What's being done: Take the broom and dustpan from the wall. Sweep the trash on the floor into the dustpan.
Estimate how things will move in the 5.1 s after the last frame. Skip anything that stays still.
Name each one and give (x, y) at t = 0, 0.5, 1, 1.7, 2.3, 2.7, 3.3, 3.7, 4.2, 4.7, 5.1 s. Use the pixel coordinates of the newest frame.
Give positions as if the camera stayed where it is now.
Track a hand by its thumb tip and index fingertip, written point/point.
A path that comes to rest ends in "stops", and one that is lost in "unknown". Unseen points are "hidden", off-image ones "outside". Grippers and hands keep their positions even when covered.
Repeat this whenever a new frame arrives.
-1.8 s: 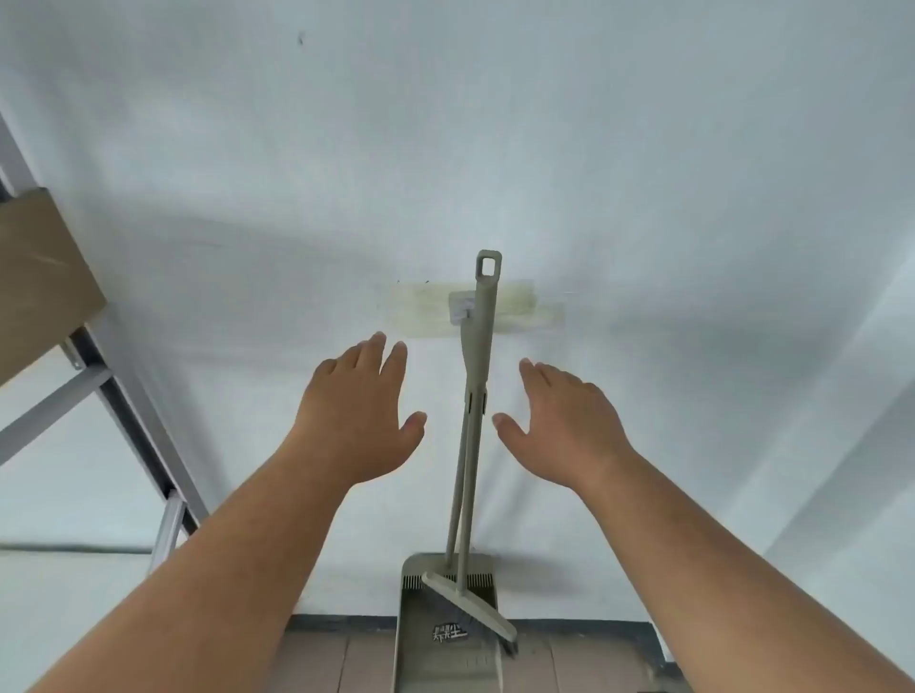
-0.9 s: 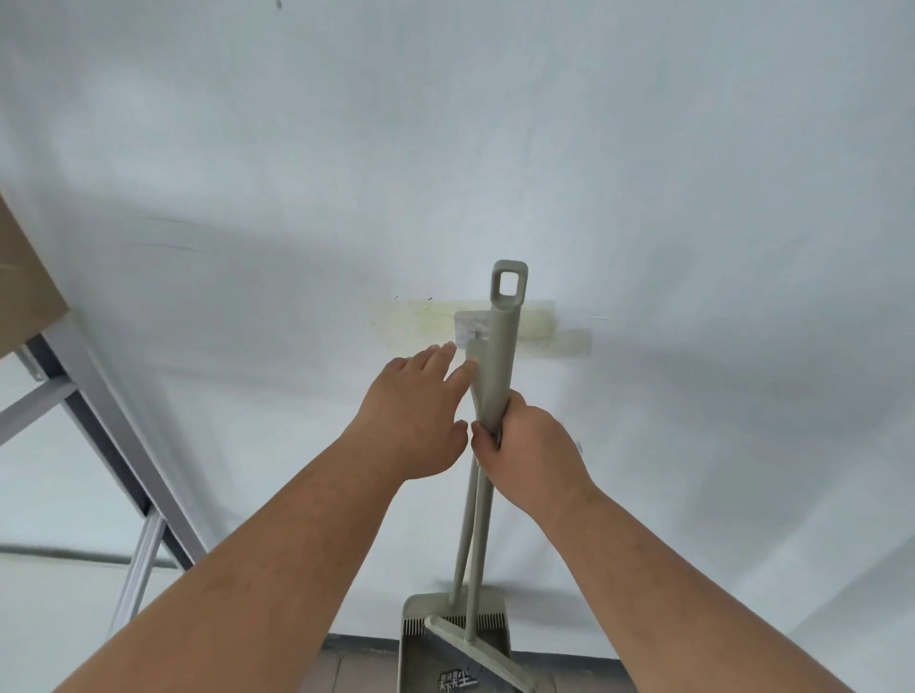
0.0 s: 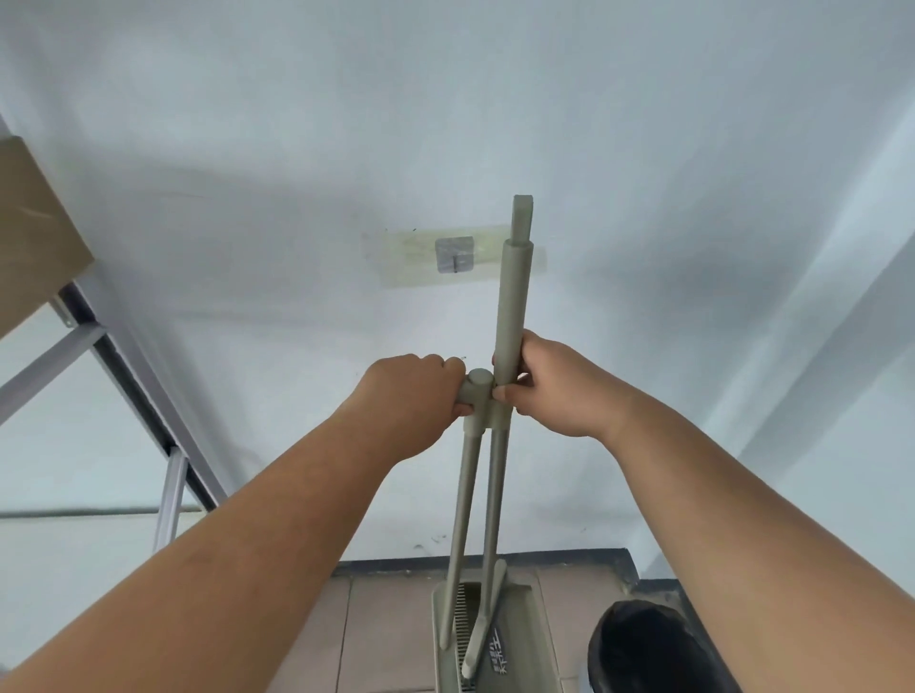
grey-green broom: (499, 436) (554, 465) (575, 484) (550, 643) outside outside outside outside hidden outside outside
grey-green long-handled dustpan: (469, 626) (468, 659) (475, 642) outside outside outside outside outside outside outside outside
left hand: (472, 390)/(445, 371) (445, 442)/(426, 426) (492, 484)/(462, 478) (485, 635)/(452, 637) outside outside outside unknown
right hand: (494, 384)/(493, 369) (544, 426)/(550, 409) (566, 434)/(569, 432) (548, 635)/(555, 627) outside outside outside unknown

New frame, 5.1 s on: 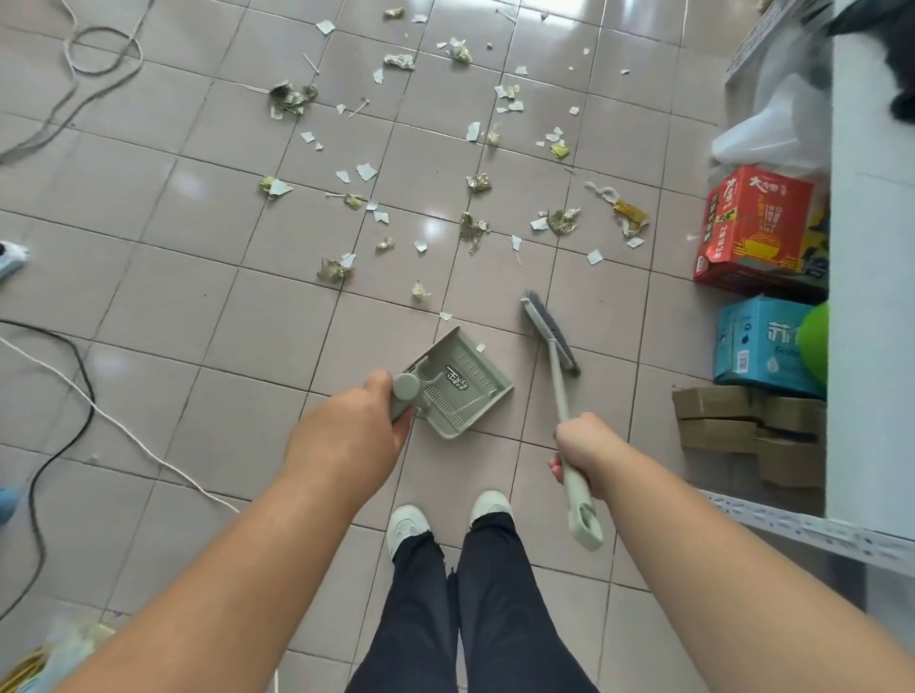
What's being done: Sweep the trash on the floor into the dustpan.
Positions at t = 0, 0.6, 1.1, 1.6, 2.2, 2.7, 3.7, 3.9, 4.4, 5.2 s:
grey-green broom: (562, 404) (525, 414) (487, 393) (414, 336) (409, 495) (369, 510) (296, 344) (282, 269) (270, 249) (240, 293)
grey-green long-handled dustpan: (455, 383) (451, 374) (383, 369) (262, 441) (258, 534) (251, 540) (166, 346) (140, 285) (115, 275) (91, 257)
left hand: (409, 393)/(380, 397) (412, 399)/(383, 402) (361, 390)/(333, 399) (247, 478)/(221, 502) (254, 562)/(226, 592) (243, 574)/(211, 608) (134, 351)/(111, 376) (99, 276)/(83, 297) (65, 251)/(44, 263) (47, 249)/(18, 266)
right hand: (571, 443)/(561, 434) (542, 455)/(527, 437) (504, 429)/(486, 415) (414, 360)/(412, 364) (442, 518)/(426, 513) (399, 544)/(393, 537) (326, 363)/(323, 381) (302, 281)/(302, 295) (279, 261)/(281, 276) (255, 301)/(258, 314)

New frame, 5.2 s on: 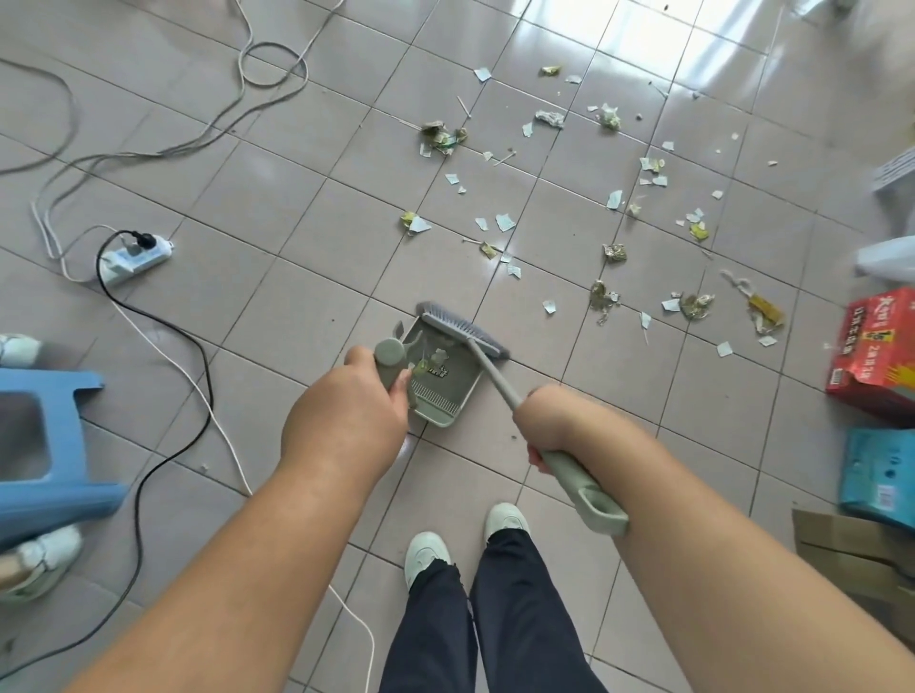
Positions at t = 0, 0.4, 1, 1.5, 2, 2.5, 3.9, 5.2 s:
grey-green broom: (512, 400) (521, 378) (540, 404) (634, 311) (645, 304) (641, 282) (515, 233) (426, 115)
grey-green long-handled dustpan: (439, 373) (433, 373) (457, 361) (564, 282) (584, 250) (570, 231) (451, 157) (351, 128)
left hand: (400, 359)/(370, 373) (390, 363)/(360, 376) (427, 343)/(394, 359) (544, 258)/(510, 264) (556, 228)/(522, 236) (549, 214)/(514, 223) (425, 159)/(395, 171) (318, 89)/(289, 108)
right hand: (535, 416)/(525, 425) (544, 400)/(527, 400) (569, 426)/(548, 435) (651, 329)/(631, 336) (671, 320)/(647, 331) (669, 300)/(644, 313) (541, 243)/(527, 258) (441, 133)/(436, 135)

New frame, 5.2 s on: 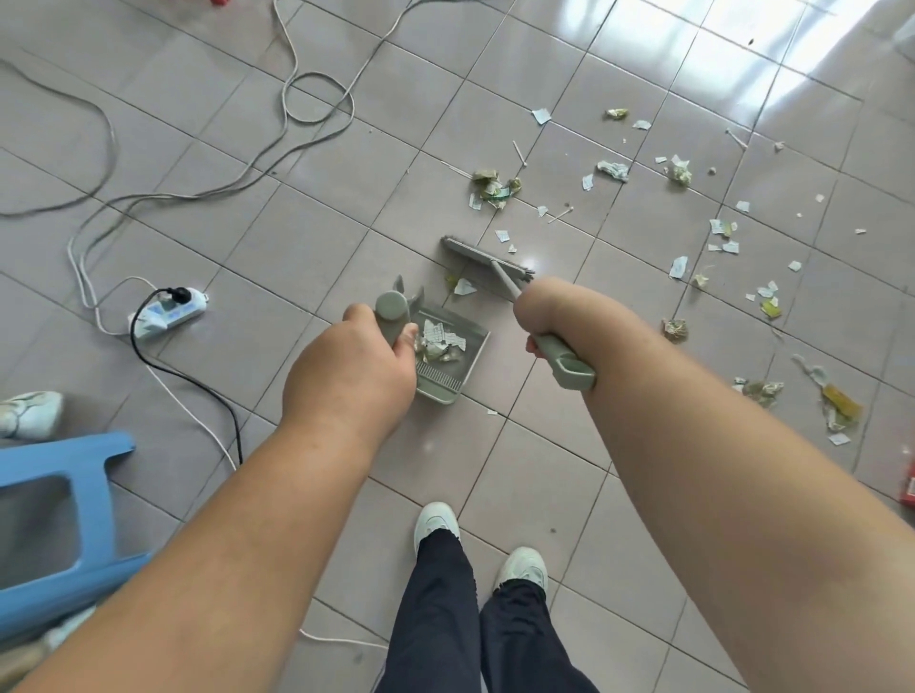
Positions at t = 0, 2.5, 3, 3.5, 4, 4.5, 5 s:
grey-green broom: (520, 300) (791, 623) (715, 636) (719, 624) (758, 650) (733, 663) (725, 413)
grey-green long-handled dustpan: (440, 353) outside outside outside outside outside (712, 444)
left hand: (405, 314)/(367, 323) outside outside outside outside outside (675, 440)/(646, 474)
right hand: (535, 316)/(533, 334) (802, 618)/(842, 654) (738, 649)/(753, 672) (757, 639)/(740, 639) (810, 668)/(790, 668) (749, 647)/outside (758, 420)/(756, 436)

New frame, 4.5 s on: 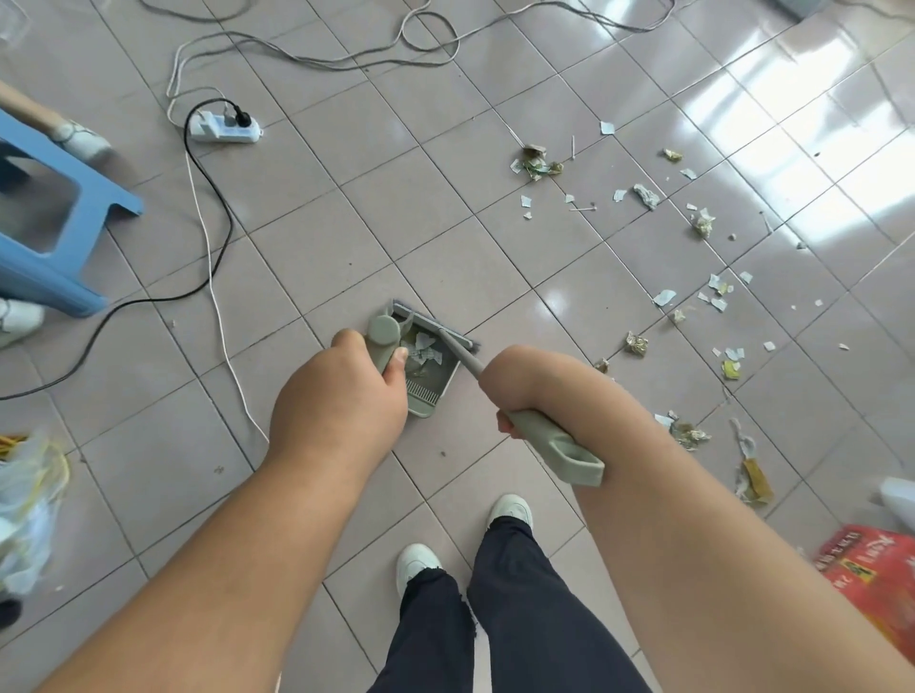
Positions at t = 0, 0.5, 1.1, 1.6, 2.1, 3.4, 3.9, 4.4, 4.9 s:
grey-green broom: (483, 374) (584, 242) (640, 91) (613, 8) (643, 57) (617, 65) (566, 49) (549, 101) (516, 134)
grey-green long-handled dustpan: (420, 361) (541, 187) (565, 39) outside outside (577, 7) (517, 29) (471, 38) (464, 48)
crumpled dark green wrapper: (536, 164) (536, 164) (536, 164) outside outside hidden hidden hidden hidden
left hand: (396, 340)/(359, 355) (512, 161)/(480, 177) (546, 7)/(516, 20) outside outside outside outside/(465, 0) (453, 5)/(425, 20) (449, 6)/(419, 22)
right hand: (505, 383)/(501, 403) (606, 255)/(601, 272) (658, 99)/(659, 103) (617, 33)/(620, 16) (666, 55)/(651, 82) (630, 78)/(630, 77) (585, 65)/(582, 70) (566, 108)/(563, 115) (529, 133)/(522, 156)

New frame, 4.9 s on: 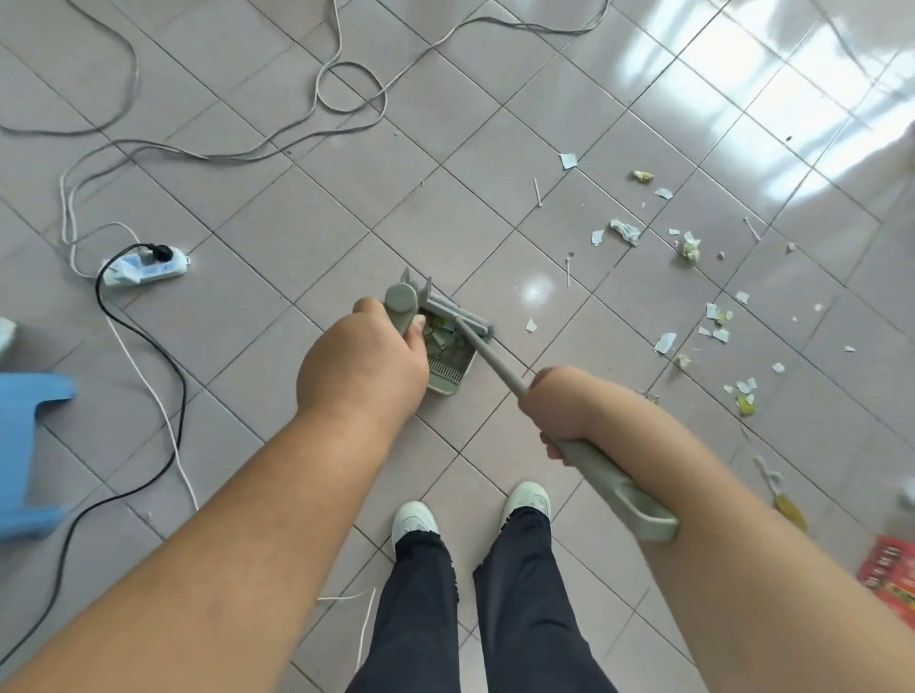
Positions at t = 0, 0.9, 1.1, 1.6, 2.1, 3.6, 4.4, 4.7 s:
grey-green broom: (520, 389) (530, 382) (535, 375) (533, 406) (602, 380) (755, 231) (746, 234) (726, 206)
grey-green long-handled dustpan: (443, 346) (438, 367) (443, 363) (438, 368) (512, 374) (702, 204) (713, 148) (707, 148)
twisted white paper wad: (625, 230) (625, 230) (625, 230) (625, 230) (625, 230) (625, 230) (670, 180) (719, 126)
left hand: (413, 306)/(375, 318) (398, 339)/(360, 351) (408, 336)/(370, 349) (405, 336)/(367, 349) (491, 347)/(452, 353) (691, 171)/(648, 178) (697, 123)/(655, 134) (696, 123)/(653, 133)
right hand: (540, 398)/(532, 409) (552, 385)/(554, 405) (555, 387)/(554, 405) (549, 410)/(542, 421) (619, 400)/(613, 412) (771, 245)/(762, 262) (774, 238)/(744, 254) (747, 214)/(723, 232)

